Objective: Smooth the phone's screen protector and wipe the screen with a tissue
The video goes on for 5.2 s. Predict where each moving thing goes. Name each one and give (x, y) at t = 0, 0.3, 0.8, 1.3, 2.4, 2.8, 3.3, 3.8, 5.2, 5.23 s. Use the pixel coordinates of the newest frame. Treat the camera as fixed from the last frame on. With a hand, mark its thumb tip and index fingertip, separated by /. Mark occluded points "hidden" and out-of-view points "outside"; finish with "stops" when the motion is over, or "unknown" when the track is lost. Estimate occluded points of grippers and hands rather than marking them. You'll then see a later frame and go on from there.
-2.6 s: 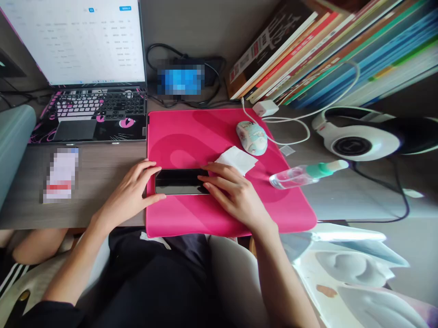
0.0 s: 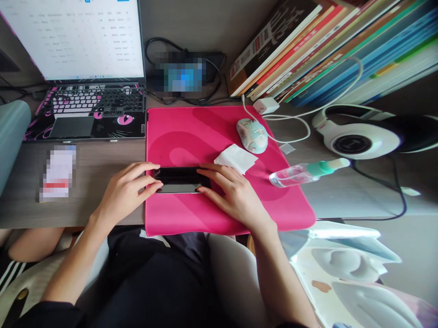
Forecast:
left hand: (158, 183)/(156, 188) (155, 180)/(152, 189) (158, 182)/(156, 189) (155, 179)/(156, 184) (158, 190)/(163, 178) stops

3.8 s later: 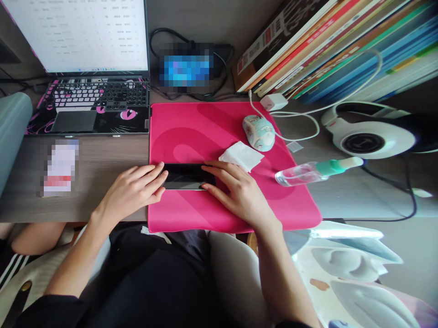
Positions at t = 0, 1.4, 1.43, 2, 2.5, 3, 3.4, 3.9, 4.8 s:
left hand: (159, 185)/(170, 176) (160, 185)/(168, 176) (160, 185)/(169, 176) (160, 184)/(169, 174) (166, 189)/(167, 173) (166, 190)/(168, 168) (165, 189)/(168, 169) (166, 189)/(168, 168) (166, 189)/(167, 162)
right hand: (205, 185)/(201, 169) (206, 185)/(202, 170) (206, 185)/(201, 169) (203, 189)/(203, 163) (202, 190)/(206, 160) (202, 191)/(203, 162) stops

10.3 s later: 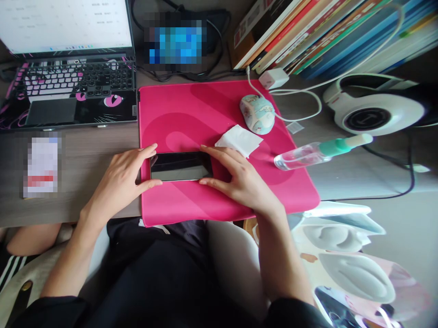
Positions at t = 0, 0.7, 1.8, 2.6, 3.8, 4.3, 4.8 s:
right hand: (200, 181)/(199, 148) (201, 180)/(198, 148) (199, 178)/(195, 149) (152, 190)/(146, 172) (213, 171)/(201, 165) (207, 194)/(201, 171) (201, 189)/(201, 161)

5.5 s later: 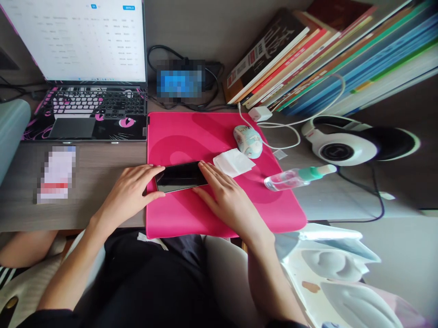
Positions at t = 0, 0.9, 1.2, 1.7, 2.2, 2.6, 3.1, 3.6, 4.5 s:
black smartphone: (182, 177) (184, 180) (184, 180) (185, 185) stops
white folded tissue: (233, 163) (233, 163) (233, 163) (233, 163) (233, 163) (233, 163) (233, 163) (231, 161) (203, 182)
left hand: (162, 192)/(164, 169) (163, 193)/(163, 172) (163, 193)/(164, 173) (165, 197)/(165, 169) (167, 201)/(168, 175) stops
right hand: (196, 188)/(198, 163) (202, 192)/(201, 170) (206, 199)/(206, 175) (214, 203)/(209, 187) (203, 196)/(202, 173) (206, 207)/(206, 187) (197, 193)/(197, 171) (222, 168)/(223, 155) (192, 202)/(195, 171)

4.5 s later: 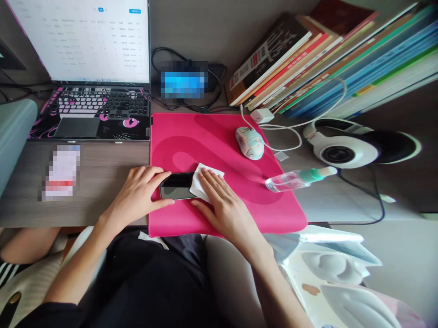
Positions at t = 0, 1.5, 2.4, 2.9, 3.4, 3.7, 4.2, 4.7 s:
white folded tissue: (206, 182) (199, 179) (193, 189) (184, 183) (184, 196) (177, 184) (170, 186) (167, 195)
left hand: (171, 200)/(173, 174) (172, 200)/(173, 175) (173, 199)/(170, 174) (173, 200)/(172, 174) (170, 197)/(171, 174) (172, 198)/(171, 173) (170, 198)/(173, 171) (162, 194)/(172, 173)
right hand: (194, 201)/(198, 171) (199, 192)/(188, 173) (197, 207)/(183, 186) (188, 196)/(174, 181) (193, 212)/(174, 195) (182, 198)/(167, 183) (175, 199)/(161, 185) (168, 208)/(159, 197)

